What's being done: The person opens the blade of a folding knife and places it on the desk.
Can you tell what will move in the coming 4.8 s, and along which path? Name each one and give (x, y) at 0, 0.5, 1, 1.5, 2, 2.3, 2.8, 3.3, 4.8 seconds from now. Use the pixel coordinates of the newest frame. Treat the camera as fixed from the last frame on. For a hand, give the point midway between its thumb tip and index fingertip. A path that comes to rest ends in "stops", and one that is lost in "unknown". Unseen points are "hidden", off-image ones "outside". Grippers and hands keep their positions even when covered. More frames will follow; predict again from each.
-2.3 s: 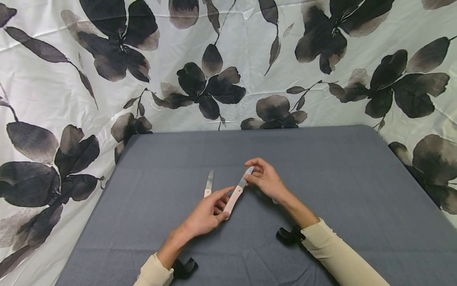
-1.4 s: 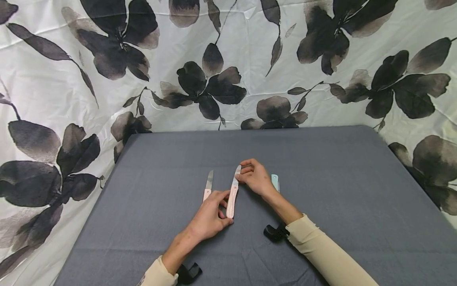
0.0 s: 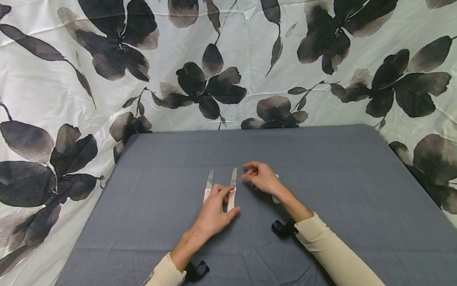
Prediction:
light blue folding knife: (276, 189) (276, 189) (276, 189) (275, 190) (271, 189) (270, 190) (270, 194) (267, 190) (267, 186)
left hand: (242, 199) (254, 203) (262, 207) (270, 204) (272, 200) (274, 201) (275, 202) (274, 196) (271, 184)
right hand: (248, 172) (263, 170) (274, 173) (278, 177) (280, 179) (280, 181) (279, 184) (278, 177) (274, 177)

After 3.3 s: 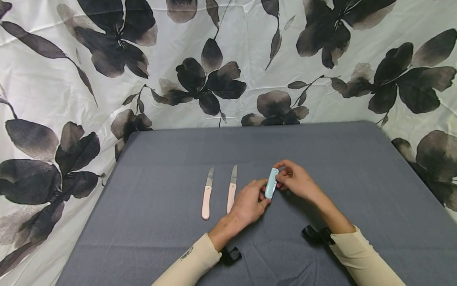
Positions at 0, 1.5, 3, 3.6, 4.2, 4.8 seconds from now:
light blue folding knife: (271, 184) (269, 180) (265, 177) stops
left hand: (276, 191) (273, 179) (269, 177) (267, 179) (264, 181) (262, 181)

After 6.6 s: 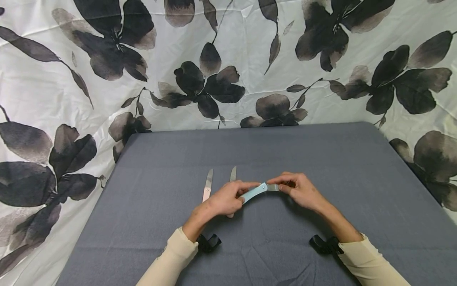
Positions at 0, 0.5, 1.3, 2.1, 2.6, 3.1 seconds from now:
light blue folding knife: (262, 188) (263, 190) (262, 198) (268, 188) stops
left hand: (257, 191) (256, 193) (254, 200) (262, 195) (272, 202) (276, 209)
right hand: (278, 185) (278, 186) (276, 192) (282, 170) (281, 166) (279, 170)

